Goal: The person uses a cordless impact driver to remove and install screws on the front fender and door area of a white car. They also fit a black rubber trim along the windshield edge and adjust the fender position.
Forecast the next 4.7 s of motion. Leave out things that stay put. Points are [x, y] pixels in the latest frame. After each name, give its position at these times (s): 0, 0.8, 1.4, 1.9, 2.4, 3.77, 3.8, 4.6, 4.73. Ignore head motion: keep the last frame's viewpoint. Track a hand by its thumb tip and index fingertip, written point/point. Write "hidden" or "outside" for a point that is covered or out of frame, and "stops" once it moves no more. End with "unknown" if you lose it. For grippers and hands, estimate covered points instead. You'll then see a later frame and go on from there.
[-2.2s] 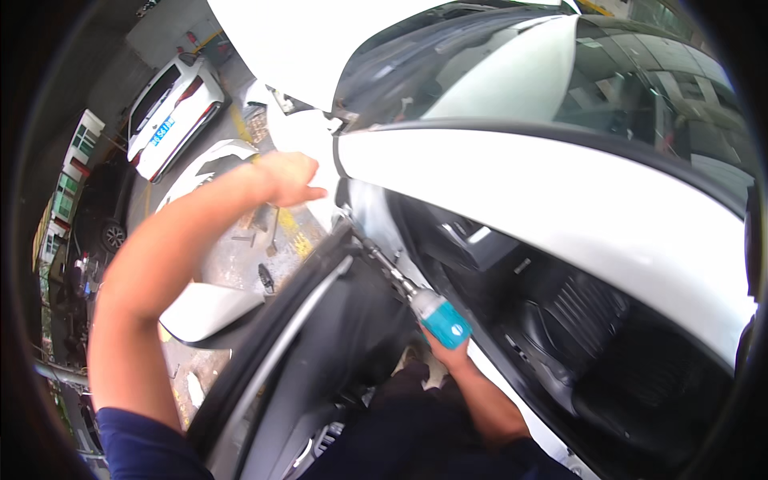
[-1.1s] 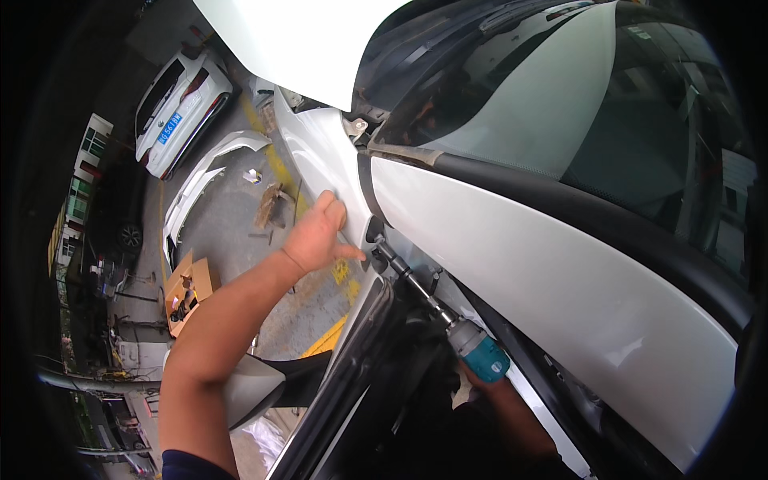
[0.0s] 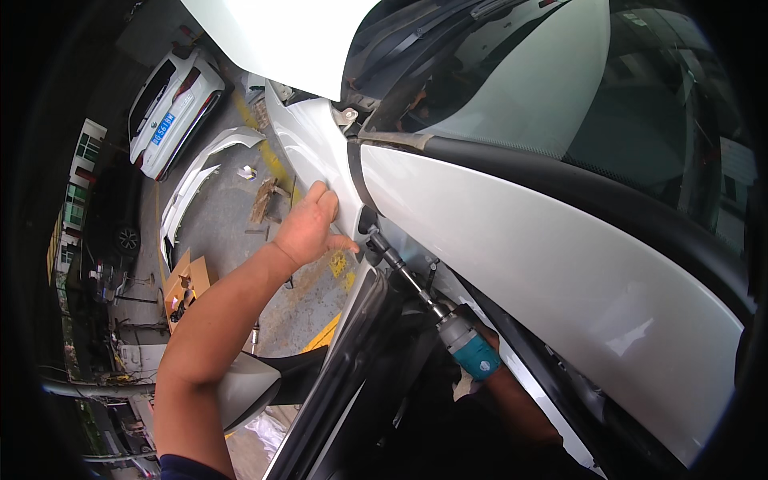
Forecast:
left hand: [354, 252]/[328, 215] [355, 250]/[331, 214] [358, 245]/[326, 210] [356, 242]/[323, 199] [359, 226]/[314, 169] [360, 227]/[315, 170] [360, 227]/[315, 169] [370, 223]/[333, 173] [369, 227]/[331, 173]

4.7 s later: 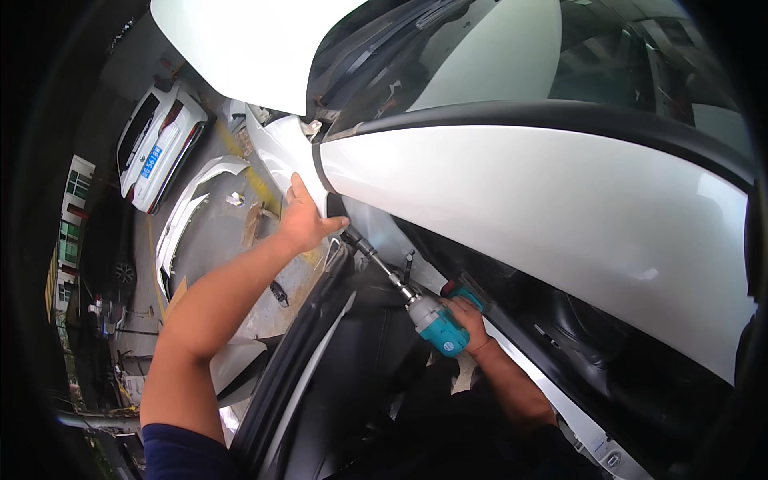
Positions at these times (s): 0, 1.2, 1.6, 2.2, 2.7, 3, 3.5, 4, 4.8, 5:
teal cordless impact driver: [438, 326] outside outside outside outside outside outside [232, 382] [233, 319] [236, 309]
white car front door: [314, 366] hidden hidden [517, 338] stops
right hand: [442, 322]/[440, 302] outside outside outside outside outside outside [297, 383]/[311, 383] [372, 280]/[379, 297] [394, 321]/[395, 328]

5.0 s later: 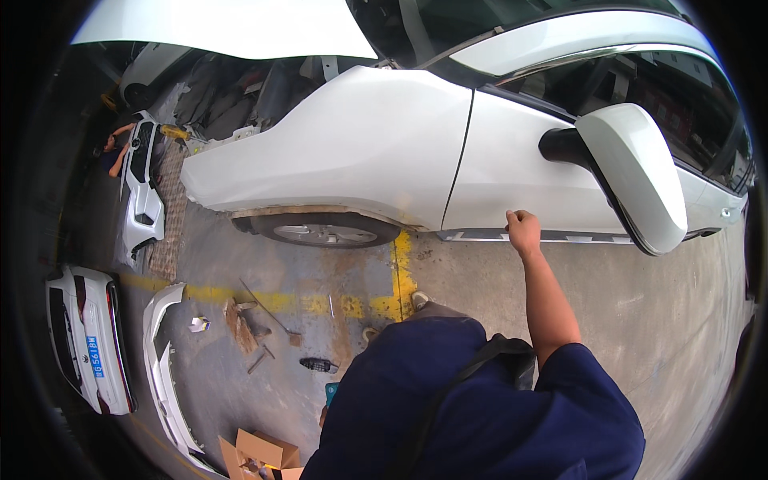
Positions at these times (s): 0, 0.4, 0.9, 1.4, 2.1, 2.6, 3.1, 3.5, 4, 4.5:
teal cordless impact driver: [331, 392] [308, 368] [315, 386] [348, 425] [345, 433] [324, 440] [337, 429] [342, 432] [327, 440] [319, 409]
left hand: [339, 404]/[322, 406] [324, 394]/[310, 393] [325, 399]/[312, 398] [361, 433]/[346, 437] [356, 442]/[344, 445] [338, 448]/[325, 450] [346, 439]/[335, 441] [345, 440]/[337, 441] [328, 440]/[323, 440] [322, 402]/[320, 402]
right hand: [508, 211]/[508, 221] [480, 263]/[479, 266] [477, 334]/[479, 336] [498, 376]/[500, 375] [480, 392]/[483, 388] [464, 399]/[468, 396] [469, 401]/[474, 396] [470, 402]/[474, 398] [466, 357]/[470, 349] [483, 102]/[488, 95]

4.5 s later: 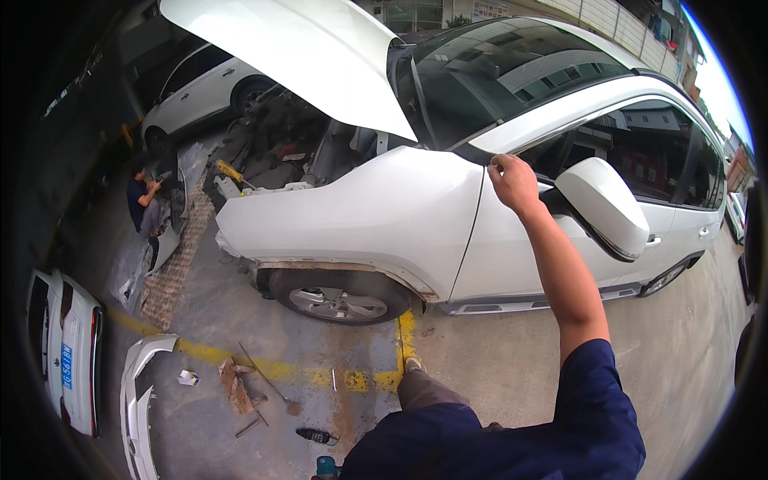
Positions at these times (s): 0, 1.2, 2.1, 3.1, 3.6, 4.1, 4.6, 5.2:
teal cordless impact driver: [326, 467] [322, 403] [323, 390] [335, 378] [396, 359] [472, 383] [498, 389] [483, 346]
black rubber trim piece: [472, 154] [449, 148] [461, 151] [467, 153] stops
left hand: [330, 459]/[328, 460] [331, 415]/[315, 416] [331, 408]/[316, 403] [337, 396]/[322, 388] [389, 373]/[382, 359] [462, 388]/[464, 378] [489, 395]/[490, 387] [473, 286]/[477, 276]
right hand: [492, 171]/[494, 167] [459, 156]/[456, 153] [474, 160]/[473, 147] [482, 166]/[481, 153] [472, 359]/[475, 342] [450, 472]/[459, 465] [461, 477]/[467, 471] [492, 388]/[496, 382]

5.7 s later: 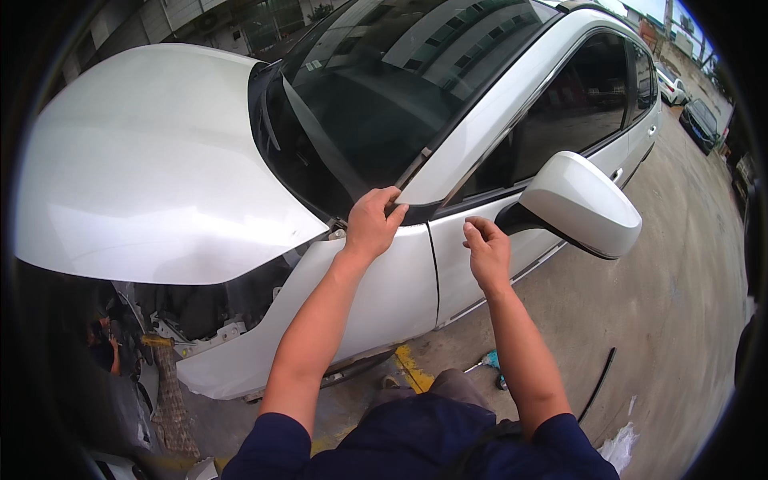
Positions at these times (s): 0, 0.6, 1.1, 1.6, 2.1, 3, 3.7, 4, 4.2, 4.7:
black rubber trim piece: [416, 214] [411, 220] [411, 221] [409, 220] [410, 228] [413, 220] [407, 224] [405, 222] stops
left hand: [402, 206]/[396, 196] [390, 219]/[386, 210] [386, 225]/[380, 218] [386, 225]/[377, 220] [392, 240]/[384, 226] [398, 224]/[388, 209] [392, 217]/[385, 218] [394, 216]/[384, 217] [394, 215]/[381, 215] [386, 220]/[371, 213]
right hand: [466, 226]/[465, 224] [439, 203]/[439, 207] [440, 208]/[440, 211] [438, 207]/[437, 211] [445, 226]/[448, 227] [441, 226]/[446, 226] [423, 217]/[445, 224] [414, 222]/[444, 228] stops

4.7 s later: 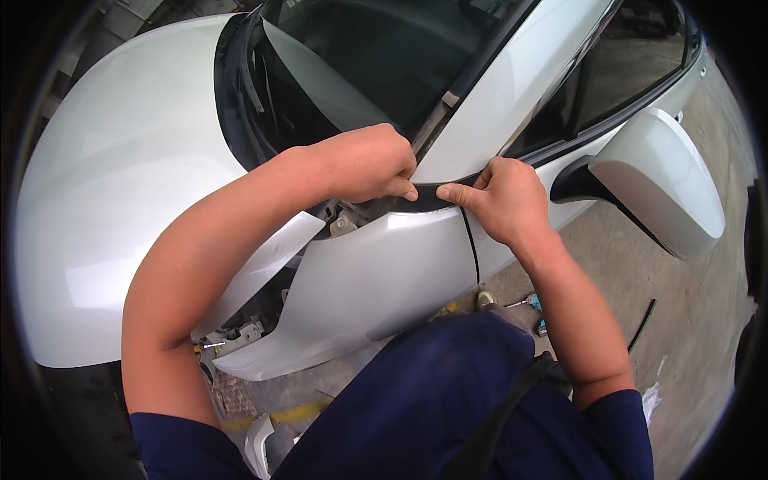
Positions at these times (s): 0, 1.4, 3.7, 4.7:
black rubber trim piece: [426, 198] [411, 207] [435, 191] [430, 188]
left hand: [406, 199]/[384, 190] [377, 210]/[380, 214] [417, 222]/[392, 197] [407, 192]/[395, 177]
right hand: [444, 197]/[486, 204] [432, 209]/[404, 190] [479, 161]/[468, 135] [474, 190]/[484, 199]

